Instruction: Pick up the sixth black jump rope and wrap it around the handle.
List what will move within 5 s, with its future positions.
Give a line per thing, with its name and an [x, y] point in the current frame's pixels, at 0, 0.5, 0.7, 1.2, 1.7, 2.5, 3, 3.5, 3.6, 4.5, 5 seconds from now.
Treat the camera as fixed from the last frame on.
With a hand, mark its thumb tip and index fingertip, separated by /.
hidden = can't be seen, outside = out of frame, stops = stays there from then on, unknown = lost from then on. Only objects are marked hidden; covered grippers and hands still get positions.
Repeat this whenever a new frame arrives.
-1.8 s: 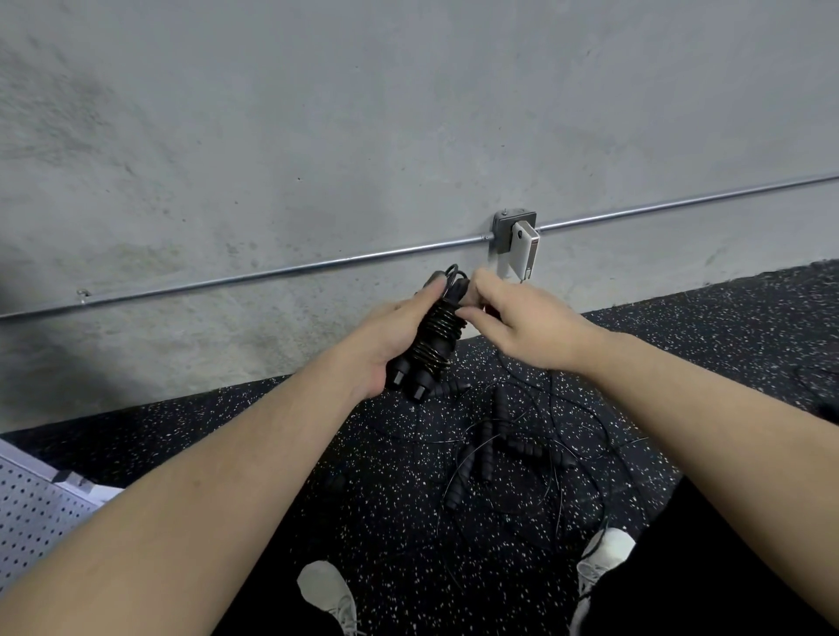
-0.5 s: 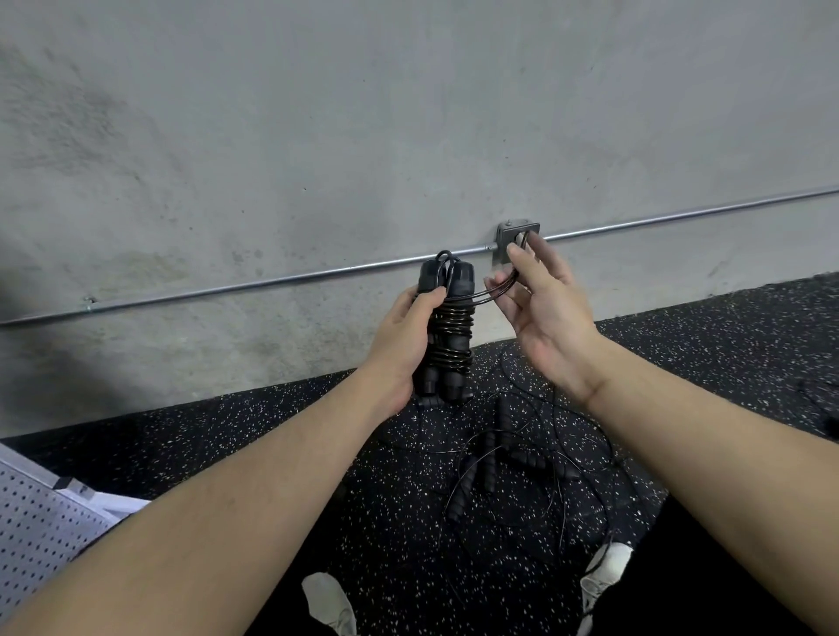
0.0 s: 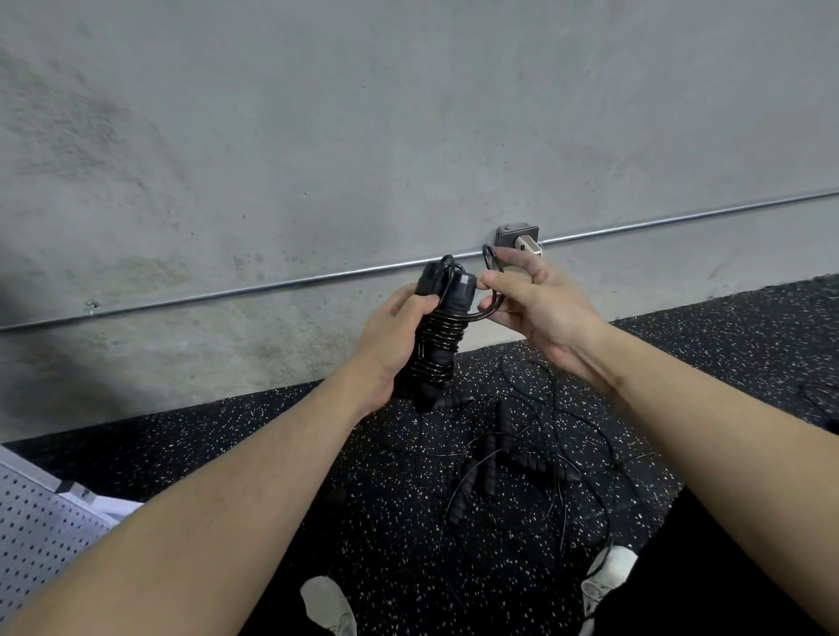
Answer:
black jump rope, coiled around its handles: [438, 333] [442, 342] [445, 340] [441, 342] [435, 351] [435, 357] [447, 348] [441, 347] [439, 350] [431, 375] [430, 390]
left hand: [433, 297]/[448, 292] [441, 309]/[457, 300] [447, 305]/[461, 297] [446, 312]/[456, 299] [452, 301]/[456, 308] [454, 304]/[462, 304] [456, 291]/[463, 295] [456, 293]/[460, 278] [458, 297]/[460, 280] [462, 320]/[475, 315] [466, 327]/[482, 321]
right hand: [482, 276]/[488, 253] [478, 306]/[466, 284] [481, 299]/[471, 271] [485, 306]/[472, 279] [481, 305]/[465, 280] [481, 304]/[453, 273] [500, 267]/[487, 285] [479, 284]/[478, 266] [479, 292]/[474, 276] [478, 332]/[466, 312] [482, 331]/[472, 308]

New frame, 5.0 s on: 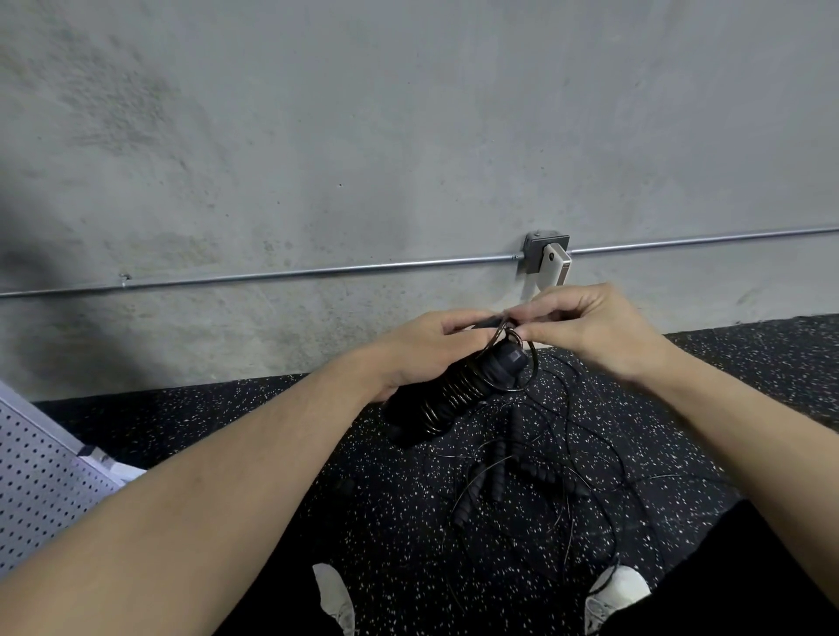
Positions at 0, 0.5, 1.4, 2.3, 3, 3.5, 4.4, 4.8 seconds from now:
black jump rope, coiled around its handles: [459, 391] [465, 402] [488, 397] [482, 401] [494, 379] [497, 338] [512, 342] [507, 348]
left hand: [500, 331]/[516, 326] [509, 348]/[501, 354] [522, 369]/[532, 344] [549, 363]/[553, 387] [527, 349]/[533, 340] [534, 341]/[518, 320] [544, 318]/[536, 301] [533, 318]/[535, 284]
right hand: [518, 337]/[509, 313] [523, 346]/[513, 327] [532, 353]/[529, 337] [529, 367]/[522, 347] [537, 329]/[525, 325] [529, 325]/[531, 313] [521, 308]/[534, 312] [525, 302]/[520, 305]

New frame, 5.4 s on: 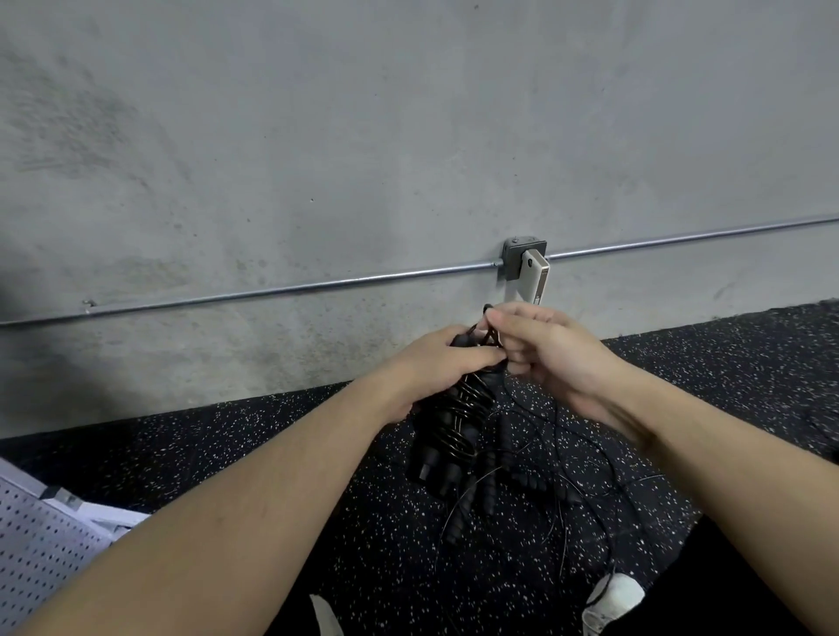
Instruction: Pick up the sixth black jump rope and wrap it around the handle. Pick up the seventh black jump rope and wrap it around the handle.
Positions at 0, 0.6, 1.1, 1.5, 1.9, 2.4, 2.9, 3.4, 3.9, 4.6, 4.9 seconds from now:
black jump rope, coiled around its handles: [458, 412] [449, 407] [362, 401] [279, 457] [281, 506] [217, 610] hidden hidden hidden hidden hidden
black jump rope with foam handles: [509, 433] [509, 433] [509, 433] [509, 433] [509, 433] [509, 433] [446, 377] [458, 356] [464, 352] [586, 434] [569, 376]
left hand: [506, 351]/[499, 341] [506, 357]/[482, 347] [407, 355]/[380, 352] [327, 429]/[319, 408] [309, 484]/[282, 467] [375, 464]/[370, 448] [447, 422]/[449, 399] [440, 411]/[448, 395] [472, 363]/[468, 345] [598, 404]/[584, 395] [576, 343]/[561, 337]
right hand: [484, 317]/[476, 329] [497, 285]/[484, 308] [428, 354]/[422, 367] [354, 420]/[353, 431] [363, 468]/[360, 477] [401, 457]/[407, 462] [454, 450]/[460, 452] [489, 419]/[502, 378] [519, 377]/[512, 390] [632, 375]/[591, 372] [613, 425]/[596, 439]

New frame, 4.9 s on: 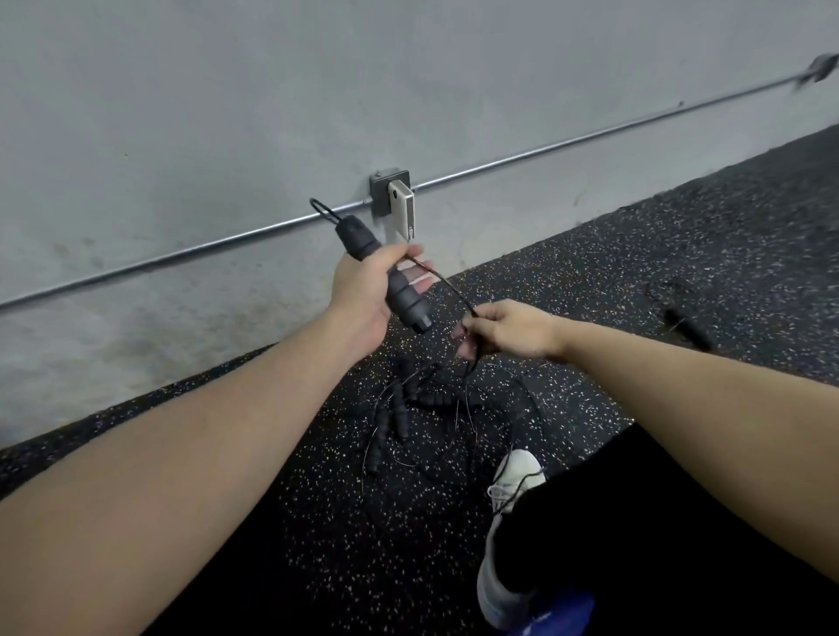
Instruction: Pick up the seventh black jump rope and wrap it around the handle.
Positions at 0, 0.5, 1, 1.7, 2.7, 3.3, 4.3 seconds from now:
black jump rope with foam handles: [391, 278] [435, 316] [404, 275] [403, 307] [413, 288] [409, 323] [416, 322]
left hand: [414, 253]/[402, 252] [461, 324]/[455, 308] [420, 255]/[410, 254] [425, 302]/[422, 303] [433, 277]/[431, 284] [444, 342]/[434, 330] [446, 336]/[435, 323]
right hand: [464, 322]/[454, 339] [519, 254]/[500, 260] [444, 330]/[432, 342] [502, 265]/[472, 271] [453, 338]/[419, 327] [471, 262]/[455, 260] [508, 249]/[478, 251]

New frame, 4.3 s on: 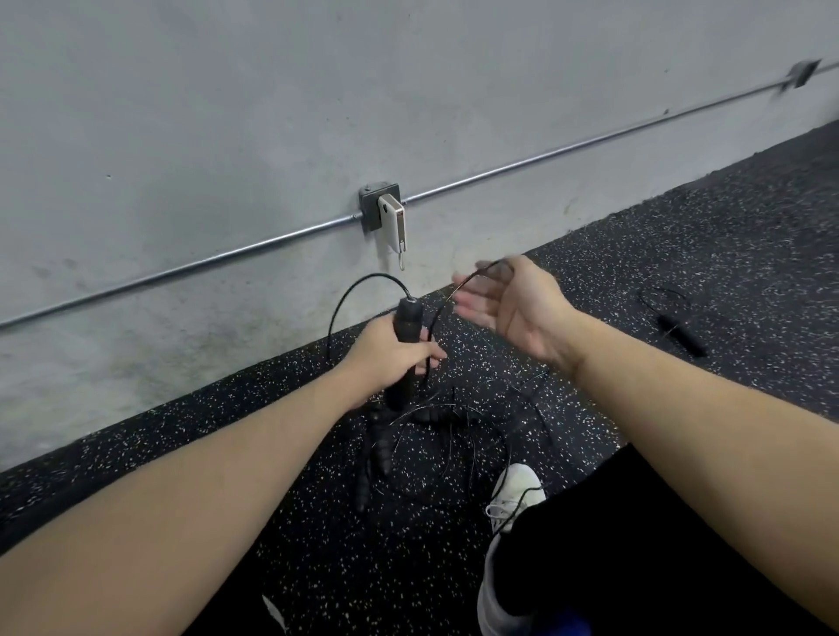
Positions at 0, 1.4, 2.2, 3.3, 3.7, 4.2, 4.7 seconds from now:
black jump rope with foam handles: [406, 348] [406, 332] [403, 347] [389, 344] [394, 331] [371, 317] [392, 356]
left hand: [439, 354]/[427, 342] [433, 319]/[427, 312] [438, 354]/[437, 338] [421, 337]/[417, 328] [425, 318]/[415, 309] [411, 298]/[398, 279] [421, 346]/[407, 340]
right hand: [499, 265]/[469, 267] [524, 241]/[488, 245] [477, 242]/[465, 247] [442, 271]/[429, 276] [476, 273]/[449, 273] [430, 323]/[429, 342] [460, 239]/[447, 243]

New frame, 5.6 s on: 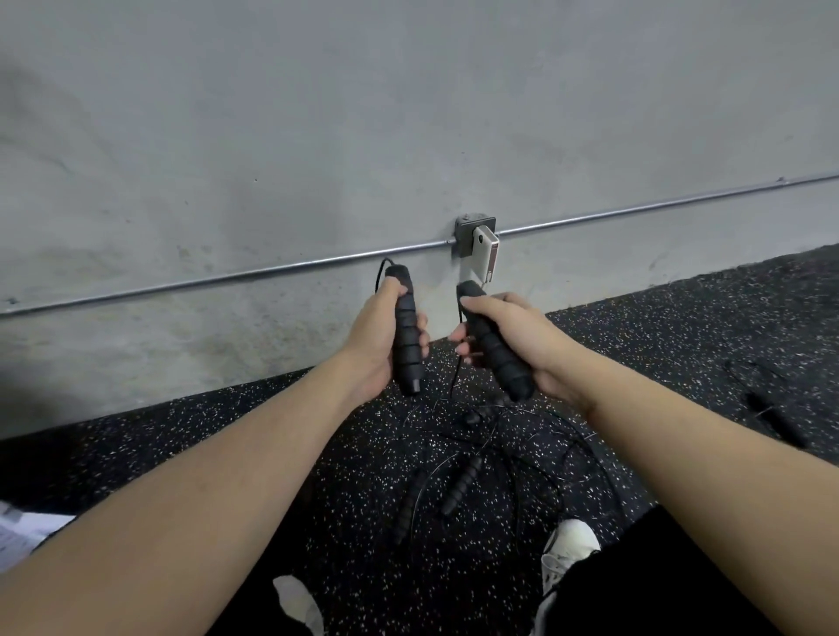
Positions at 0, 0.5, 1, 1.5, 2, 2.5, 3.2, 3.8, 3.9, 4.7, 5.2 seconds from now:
black jump rope with foam handles: [439, 336] [429, 315] [391, 311] [384, 324] [369, 287] [347, 285] [466, 341] [461, 371] [451, 377] [424, 288] [433, 265]
left hand: [413, 290]/[415, 304] [413, 287]/[434, 292] [387, 282]/[418, 305] [389, 303]/[406, 309] [369, 265]/[371, 275] [374, 299]/[370, 291] [450, 376]/[465, 362] [452, 409]/[437, 359] [444, 407]/[425, 367] [423, 312]/[432, 311] [408, 287]/[429, 289]
right hand: [460, 301]/[474, 307] [429, 268]/[428, 272] [407, 255]/[424, 258] [423, 248]/[461, 283] [434, 253]/[437, 264] [406, 332]/[380, 320] [477, 363]/[517, 366] [445, 344]/[474, 346] [426, 349]/[449, 359] [446, 321]/[450, 354] [460, 331]/[464, 354]

